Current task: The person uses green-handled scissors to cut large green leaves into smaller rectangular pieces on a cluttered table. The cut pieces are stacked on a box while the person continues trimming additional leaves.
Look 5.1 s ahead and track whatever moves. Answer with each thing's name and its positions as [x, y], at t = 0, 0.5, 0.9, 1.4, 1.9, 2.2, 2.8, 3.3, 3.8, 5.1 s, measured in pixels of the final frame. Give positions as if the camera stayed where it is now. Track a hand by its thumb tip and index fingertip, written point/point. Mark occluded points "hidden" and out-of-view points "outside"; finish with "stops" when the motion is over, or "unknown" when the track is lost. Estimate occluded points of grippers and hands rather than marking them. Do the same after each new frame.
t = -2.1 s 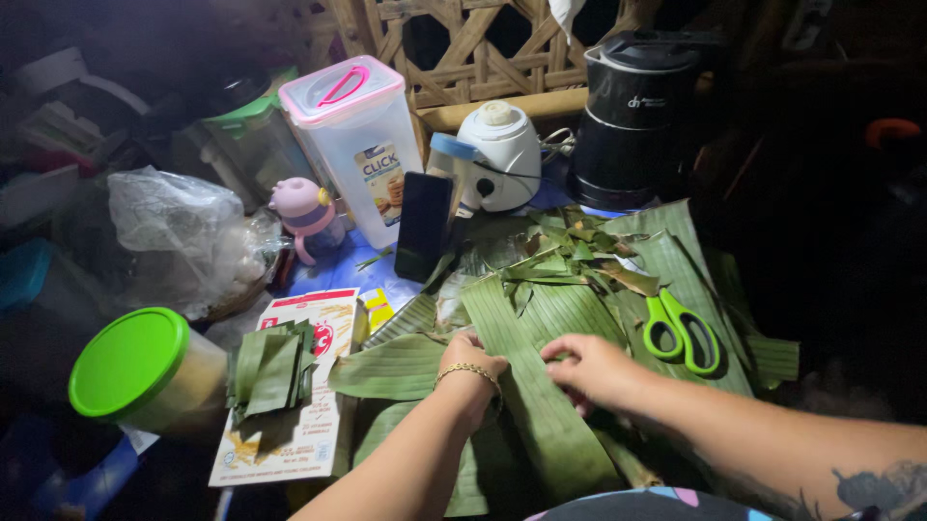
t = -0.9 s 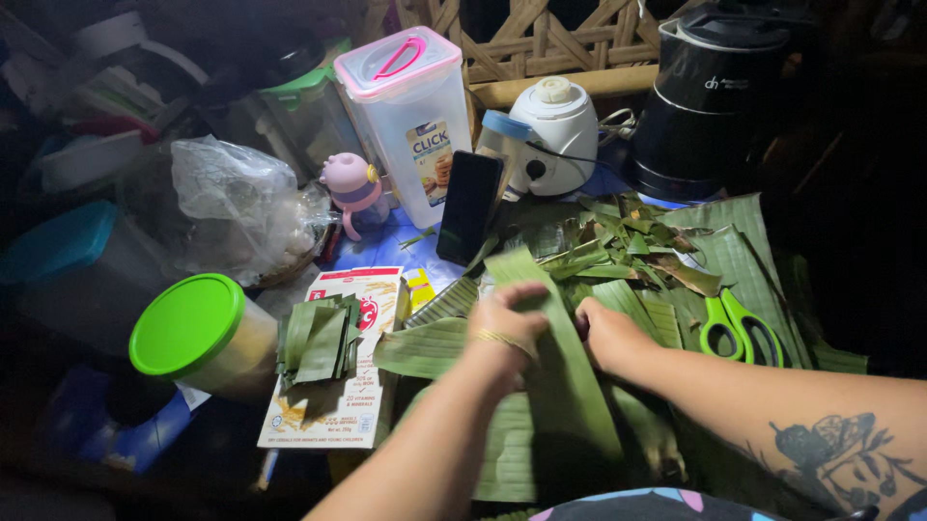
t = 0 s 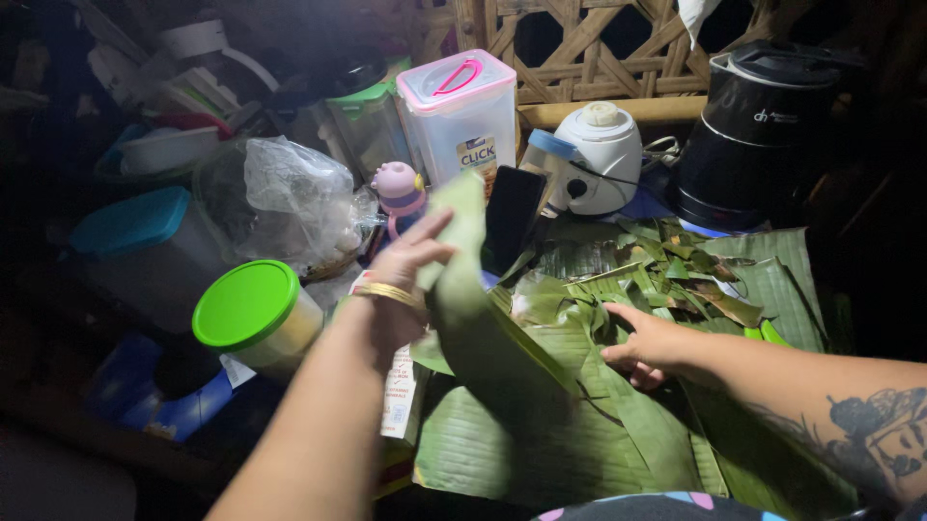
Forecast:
bunch of banana leaf strips: [485, 318] [549, 380] [563, 392] [609, 368] [611, 369] [616, 390] [628, 383] [620, 390] [606, 385] [583, 360]
left hand: [451, 252]/[452, 211] [545, 340]/[544, 302] [562, 350]/[561, 312] [595, 315]/[577, 275] [598, 334]/[586, 290] [609, 344]/[605, 304] [595, 335]/[588, 330] [581, 339]/[572, 329] [568, 344]/[557, 328] [563, 325]/[567, 289]
right hand: [604, 356]/[605, 306] [648, 302]/[634, 280] [645, 317]/[649, 279] [615, 335]/[598, 323] [659, 293]/[648, 284] [627, 351]/[626, 329] [634, 359]/[631, 328] [617, 362]/[609, 329] [601, 363]/[596, 326] [610, 343]/[604, 316]

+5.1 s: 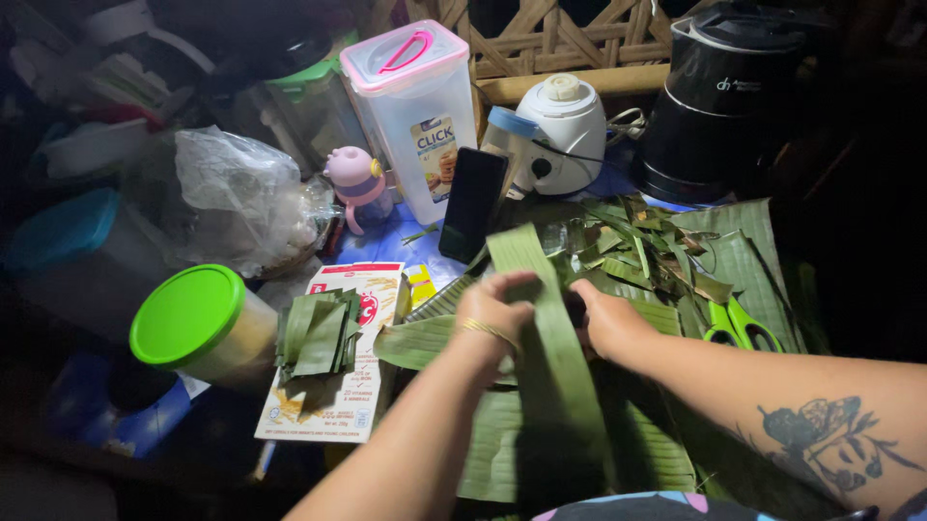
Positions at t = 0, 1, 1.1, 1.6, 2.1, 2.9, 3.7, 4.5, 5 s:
green-handled scissors: [731, 318] [731, 318] [731, 318] [731, 318] [731, 318] [740, 329] [758, 310] [710, 370] [740, 369]
bunch of banana leaf strips: [553, 347] [510, 285] [525, 290] [504, 302] [508, 340] [540, 332] [544, 326] [538, 292] [545, 320]
narrow banana leaf offcut: hidden hidden hidden hidden [563, 270] [633, 266] stops
left hand: [533, 312]/[535, 275] [478, 241]/[469, 195] [494, 247]/[482, 205] [470, 259]/[462, 215] [495, 295]/[509, 251] [534, 347]/[523, 306] [530, 352]/[527, 315] [527, 286]/[524, 276] [541, 308]/[530, 293]
right hand: [583, 326]/[576, 298] [574, 250]/[563, 283] [564, 301]/[554, 310] [626, 338]/[616, 326] [582, 300]/[582, 263] [709, 352]/[723, 308] [758, 335]/[766, 315] [734, 383]/[690, 380] [722, 377]/[699, 371]

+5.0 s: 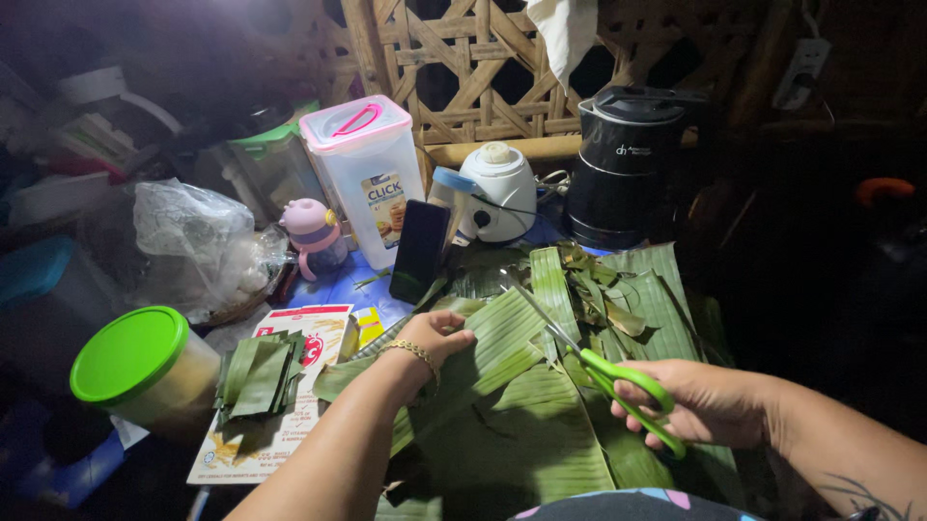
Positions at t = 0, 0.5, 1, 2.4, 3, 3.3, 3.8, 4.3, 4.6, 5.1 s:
green-handled scissors: [594, 362] [595, 387] [588, 339] [581, 383] [540, 404] [537, 404] [539, 413] [534, 386] [526, 317] [568, 343]
bunch of banana leaf strips: [478, 347] [478, 361] [478, 325] [449, 356] [456, 370] [457, 368] [456, 372] [450, 377] [468, 382] [452, 375]
left hand: [473, 336]/[465, 324] [470, 357]/[461, 342] [482, 296]/[484, 276] [448, 351]/[450, 318] [440, 398]/[424, 369] [441, 399]/[424, 369] [440, 402]/[421, 366] [435, 396]/[431, 365] [474, 376]/[473, 345] [430, 397]/[422, 379]
right hand: [610, 382]/[600, 381] [606, 410]/[603, 412] [627, 342]/[584, 365] [608, 407]/[584, 395] [546, 420]/[563, 436] [544, 416]/[563, 435] [545, 438]/[559, 445] [547, 399]/[549, 415] [522, 349]/[522, 338] [574, 358]/[583, 377]

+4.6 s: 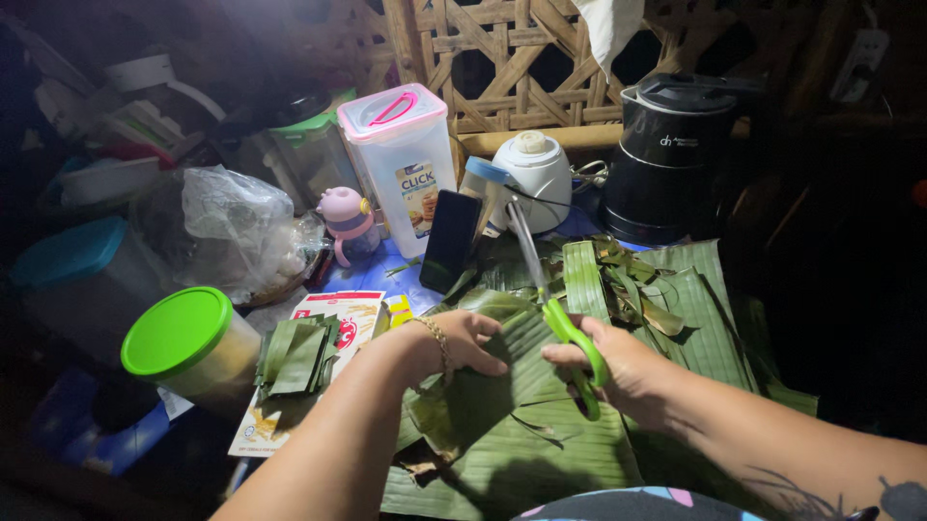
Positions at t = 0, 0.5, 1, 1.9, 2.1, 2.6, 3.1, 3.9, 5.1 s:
green-handled scissors: [555, 314] [597, 342] [618, 419] [574, 406] [581, 353] [626, 301] [662, 359] [657, 343] [648, 389]
bunch of banana leaf strips: [492, 376] [476, 369] [487, 355] [467, 385] [467, 324] [566, 336] [539, 286] [573, 289] [508, 344]
left hand: [499, 371]/[498, 339] [453, 389]/[445, 371] [461, 368]/[459, 355] [459, 381]/[454, 360] [461, 333]/[457, 326] [532, 330]/[524, 317] [519, 303]/[500, 297] [562, 306]/[541, 297] [506, 361]/[489, 358]
right hand: [549, 346]/[549, 335] [603, 358]/[611, 378] [642, 431]/[637, 449] [585, 432]/[592, 435] [588, 364]/[568, 371] [607, 346]/[606, 319] [660, 372]/[643, 395] [650, 358]/[643, 379] [652, 388]/[657, 373]

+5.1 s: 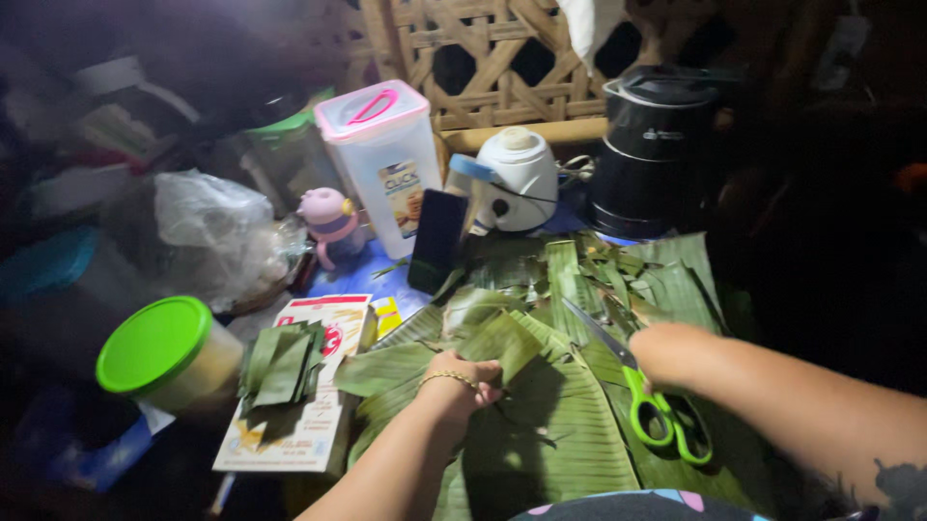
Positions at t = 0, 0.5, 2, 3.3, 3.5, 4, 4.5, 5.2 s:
green-handled scissors: [640, 388] [614, 349] hidden [612, 358] [623, 372] [647, 377] [693, 395] [657, 376]
bunch of banana leaf strips: [500, 347] [514, 351] [400, 325] [288, 365] stops
wide banana leaf strip: hidden hidden hidden [462, 359] [496, 348] [511, 356] [501, 340] [522, 346]
left hand: [498, 364]/[481, 362] [484, 364]/[476, 365] [380, 344]/[371, 323] [411, 349]/[417, 324] [480, 378]/[473, 332] [495, 367]/[491, 341] [478, 340]/[479, 323] [511, 349]/[508, 331]
right hand: [644, 386]/[649, 371] [547, 393]/[534, 345] [424, 333]/[416, 327] [609, 350]/[610, 327] [638, 388]/[651, 365] [669, 414]/[665, 373] [712, 406]/[695, 427] [654, 387]/[649, 404]

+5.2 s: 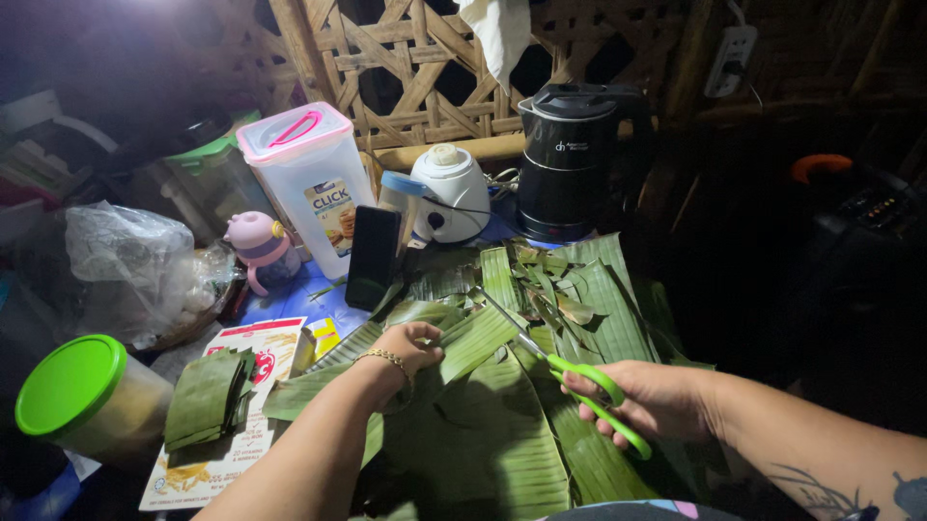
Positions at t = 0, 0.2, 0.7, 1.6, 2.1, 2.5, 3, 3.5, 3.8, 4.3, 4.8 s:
green-handled scissors: [559, 366] [558, 368] [573, 368] [548, 313] [551, 401] [528, 398] [513, 406] [509, 364] [507, 322] [528, 375] [535, 412]
wide banana leaf strip: [456, 352] [456, 352] [458, 355] [458, 370] [409, 360] [435, 373] [437, 374] [432, 380] [433, 399] [406, 390] [425, 380]
left hand: [442, 355]/[440, 338] [442, 356]/[439, 338] [440, 360]/[441, 339] [440, 400]/[432, 372] [394, 375]/[394, 355] [422, 398]/[427, 390] [420, 408]/[413, 388] [424, 399]/[426, 380] [452, 400]/[432, 363] [391, 404]/[373, 379] [420, 387]/[398, 366]
right hand: [565, 377]/[566, 394] [567, 384]/[575, 398] [579, 389]/[577, 400] [521, 341]/[524, 340] [572, 416]/[576, 438] [543, 412]/[554, 436] [522, 414]/[526, 443] [511, 388]/[514, 395] [490, 358]/[498, 345] [552, 386]/[557, 417] [560, 418]/[587, 451]

